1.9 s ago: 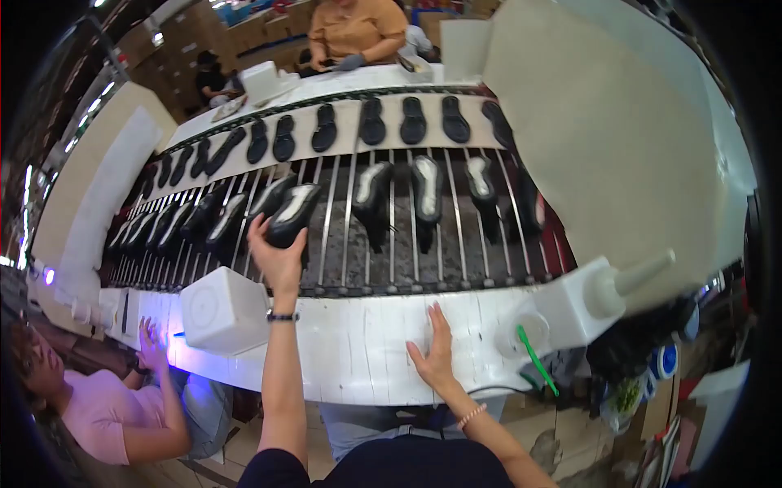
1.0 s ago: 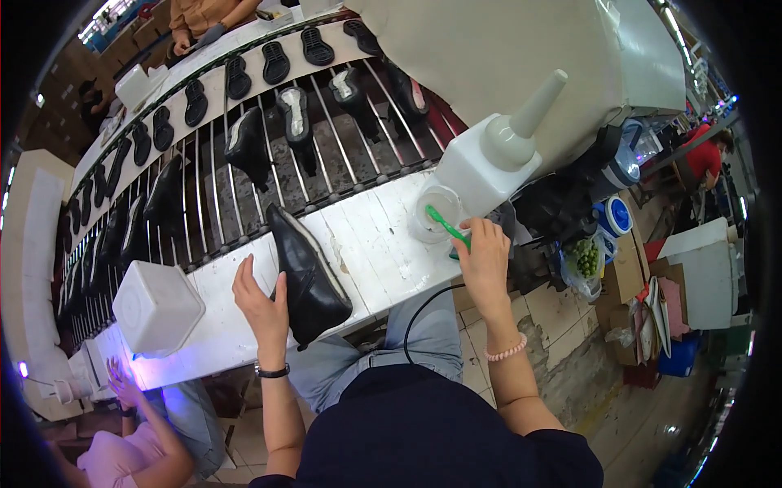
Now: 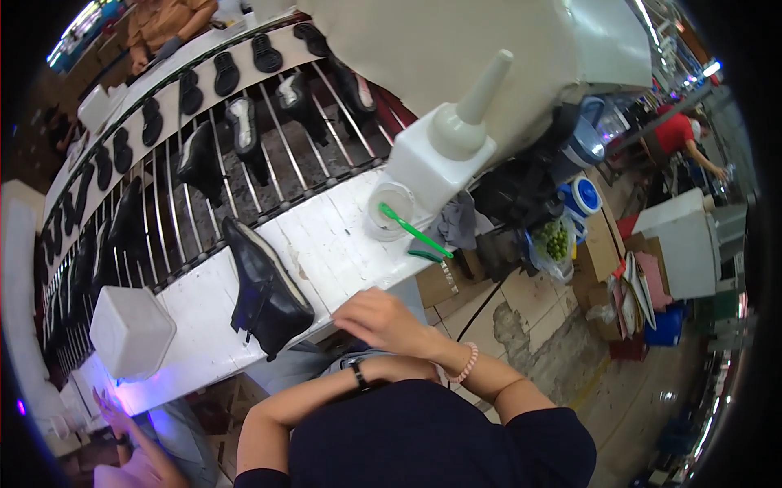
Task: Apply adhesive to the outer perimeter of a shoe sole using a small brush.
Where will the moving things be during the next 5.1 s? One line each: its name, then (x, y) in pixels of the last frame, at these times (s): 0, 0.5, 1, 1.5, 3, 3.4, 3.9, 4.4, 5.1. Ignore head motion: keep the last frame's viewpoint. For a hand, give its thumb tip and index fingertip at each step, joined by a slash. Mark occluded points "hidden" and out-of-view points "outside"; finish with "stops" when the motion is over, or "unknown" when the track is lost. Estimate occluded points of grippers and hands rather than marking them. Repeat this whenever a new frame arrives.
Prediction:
black ankle boot: (269, 293) (276, 288) (212, 291) (293, 320) (302, 314) (305, 316) (307, 312) stops
green glue brush: (413, 231) (407, 218) (405, 220) (312, 300) (310, 237) (312, 281) (309, 231) (320, 295) (310, 279)
left hand: (431, 393)/(437, 390) (254, 266)/(253, 266) (244, 297)/(205, 284) (318, 315)/(275, 306) (326, 311)/(270, 317) (325, 311)/(275, 315) (320, 312)/(281, 315) (319, 311)/(283, 311) (321, 308)/(276, 304)
right hand: (343, 329)/(342, 318) (424, 234)/(429, 227) (414, 236)/(413, 229) (335, 302)/(324, 293) (326, 245)/(332, 244) (331, 282)/(334, 280) (325, 236)/(334, 235) (336, 297)/(336, 294) (333, 288)/(331, 283)

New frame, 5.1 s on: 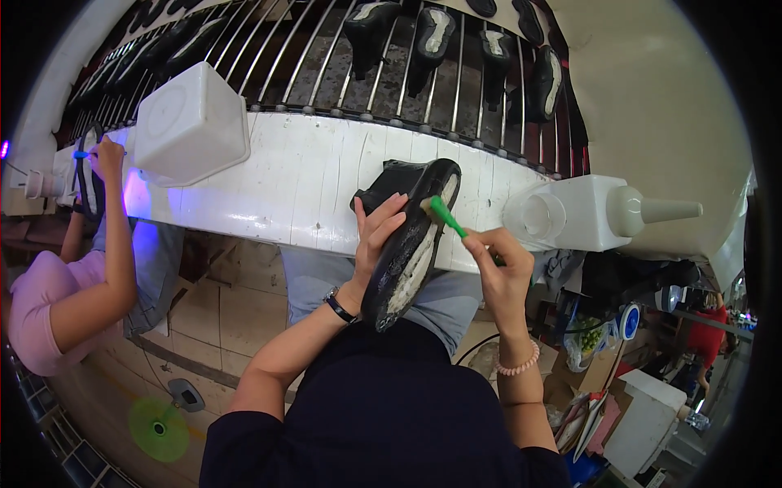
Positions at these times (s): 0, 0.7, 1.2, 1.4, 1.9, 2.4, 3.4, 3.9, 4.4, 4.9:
black ankle boot: (411, 242) (416, 236) (418, 255) (419, 249) (444, 186) (433, 186) (383, 185) (369, 220) (439, 227) (457, 228)
green glue brush: (452, 222) (423, 290) (443, 295) (443, 277) (486, 154) (516, 161) (532, 232) (537, 220) (488, 276) (509, 206)
left hand: (422, 250)/(399, 218) (425, 244)/(413, 197) (438, 287)/(432, 211) (430, 279)/(442, 200) (414, 230)/(436, 200) (406, 231)/(434, 202) (354, 186)/(371, 165) (339, 180)/(394, 203) (420, 193)/(435, 187) (453, 232)/(438, 175)
right hand: (466, 247)/(468, 241) (442, 299)/(442, 290) (458, 298)/(462, 286) (462, 285)/(468, 272) (512, 171)/(520, 156) (518, 181)/(524, 169) (536, 250)/(543, 250) (540, 232)/(527, 228) (508, 282)/(514, 271) (524, 221)/(530, 218)

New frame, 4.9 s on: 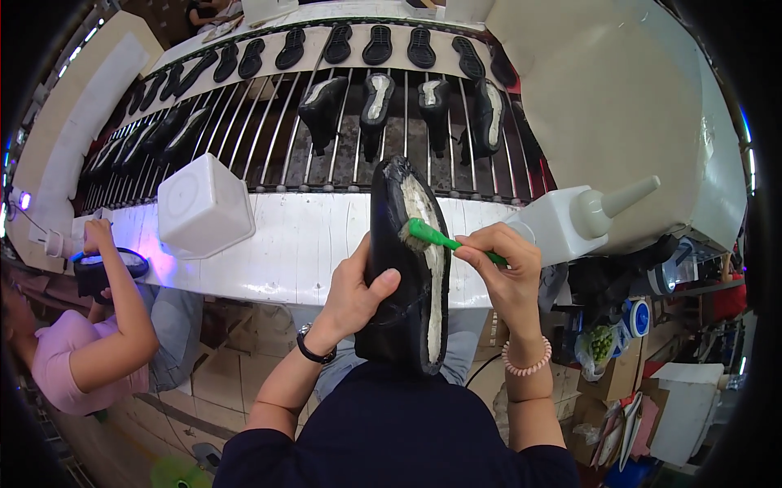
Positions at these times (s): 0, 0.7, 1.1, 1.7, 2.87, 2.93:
black ankle boot: (407, 268) (414, 263) (412, 266) (410, 256) (397, 247) (394, 245)
green glue brush: (442, 240) (458, 184) (448, 232) (448, 227) (461, 260) (468, 256)
left hand: (398, 272)/(388, 228) (413, 279)/(396, 216) (398, 262)/(398, 221) (395, 243)/(400, 208) (388, 224)/(370, 197) (394, 230)/(374, 200)
right hand: (459, 250)/(464, 246) (479, 195)/(485, 192) (472, 228)/(479, 219) (474, 229)/(482, 219) (469, 264)/(472, 266) (475, 258)/(475, 263)

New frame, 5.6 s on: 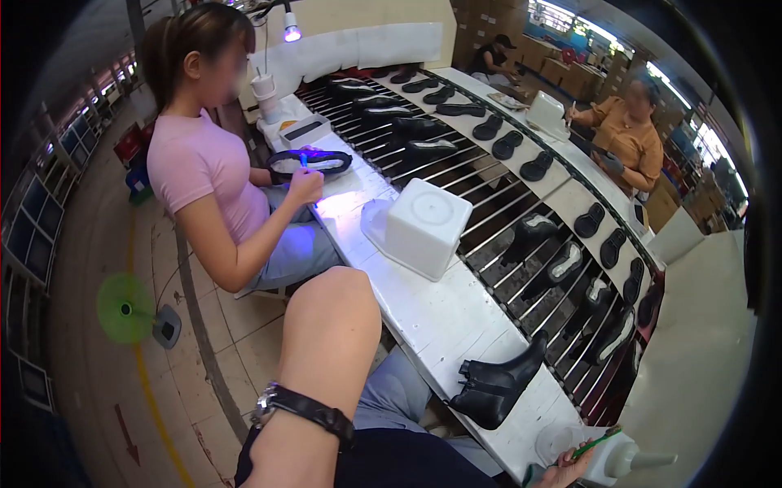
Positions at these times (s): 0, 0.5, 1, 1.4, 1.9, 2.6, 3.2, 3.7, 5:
green glue brush: (594, 443) (589, 445) (613, 452) (609, 464) (590, 471) (580, 467) (559, 460) (559, 448) (540, 462)
right hand: (586, 443)/(583, 436) (580, 457)/(575, 452) (592, 471)/(590, 465) (600, 470)/(593, 469) (592, 476)/(588, 468) (569, 476)/(570, 475) (552, 472)/(554, 475) (553, 461)/(555, 465) (542, 465)/(534, 464)

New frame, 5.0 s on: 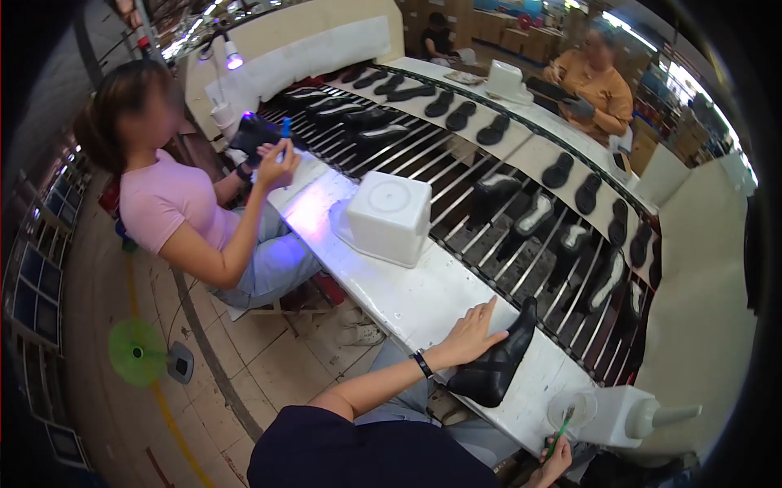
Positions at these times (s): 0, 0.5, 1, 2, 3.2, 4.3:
black ankle boot: (499, 362) (496, 352) (498, 363) (526, 358) (496, 404) (493, 409)
green glue brush: (560, 432) (596, 393) (572, 369) (563, 359) (540, 421) (536, 396)
left hand: (504, 327)/(497, 293) (513, 346)/(496, 322) (502, 320)/(509, 335) (532, 327)/(533, 319) (530, 360)/(526, 386) (517, 398)/(528, 404)
right hand: (562, 435)/(554, 435) (592, 398)/(591, 391) (567, 385)/(565, 384) (569, 373)/(575, 371) (546, 428)/(555, 417) (543, 409)/(550, 394)

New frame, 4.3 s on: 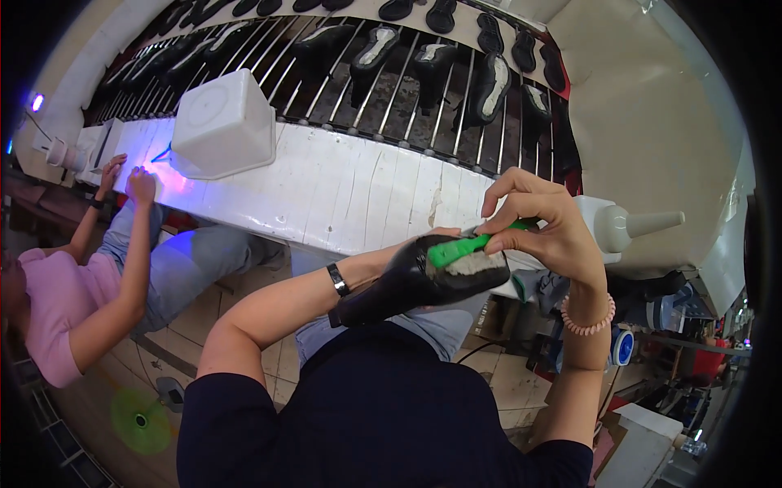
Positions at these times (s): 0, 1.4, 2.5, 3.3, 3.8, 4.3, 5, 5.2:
black ankle boot: (428, 274) (368, 217) (368, 217) (370, 226) (371, 231) (368, 227) (372, 243) (369, 244)
green glue brush: (469, 244) (500, 174) (522, 228) (406, 228) (401, 219) (402, 237) (403, 228) (399, 242)
left hand: (449, 251)/(468, 253) (287, 320)/(281, 318) (388, 284)/(356, 210) (368, 288)/(343, 196) (369, 295)/(347, 202) (365, 295)/(343, 199) (361, 307)/(354, 211) (359, 308)/(352, 212)
right hand: (487, 257)/(487, 235) (508, 191)/(498, 186) (525, 231)/(517, 234) (423, 238)/(427, 235) (418, 230)/(424, 229) (424, 239)/(427, 232) (429, 229)/(426, 215) (423, 237)/(419, 224)

